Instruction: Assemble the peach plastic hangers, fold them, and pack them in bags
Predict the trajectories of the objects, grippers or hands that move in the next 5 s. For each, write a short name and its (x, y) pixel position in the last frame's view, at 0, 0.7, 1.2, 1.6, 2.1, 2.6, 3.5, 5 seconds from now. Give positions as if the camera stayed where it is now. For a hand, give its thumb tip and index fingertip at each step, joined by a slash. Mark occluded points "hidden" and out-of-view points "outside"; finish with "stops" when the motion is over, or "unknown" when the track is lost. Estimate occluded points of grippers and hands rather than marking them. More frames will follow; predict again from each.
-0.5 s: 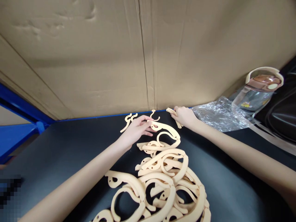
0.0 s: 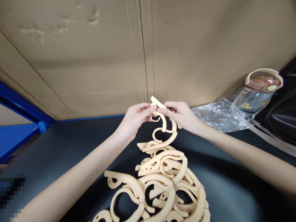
peach plastic folding hanger: (169, 131) (192, 110) (144, 105) (148, 120) (144, 131) (154, 161) (156, 121) hidden
peach hanger end piece: (158, 105) (141, 119) hidden hidden hidden (134, 120) (134, 120) hidden
curved peach hanger arm piece: (172, 120) (180, 98) (162, 92) (164, 113) (175, 110) hidden hidden (183, 118)
peach plastic hanger hook: (158, 134) (202, 108) (143, 111) (159, 122) (152, 131) (161, 154) (141, 124) (151, 111)
left hand: (157, 106)/(157, 109) (144, 107)/(141, 110) (138, 97)/(151, 112) (160, 117)/(159, 120) (159, 120)/(156, 123) (164, 113)/(162, 117) (149, 112)/(155, 112) (155, 109)/(152, 107)
right hand: (159, 108)/(163, 117) (171, 86)/(168, 94) (175, 84)/(177, 87) (164, 111)/(161, 111) (165, 110)/(165, 107) (165, 111)/(169, 117) (151, 112)/(145, 118) unknown

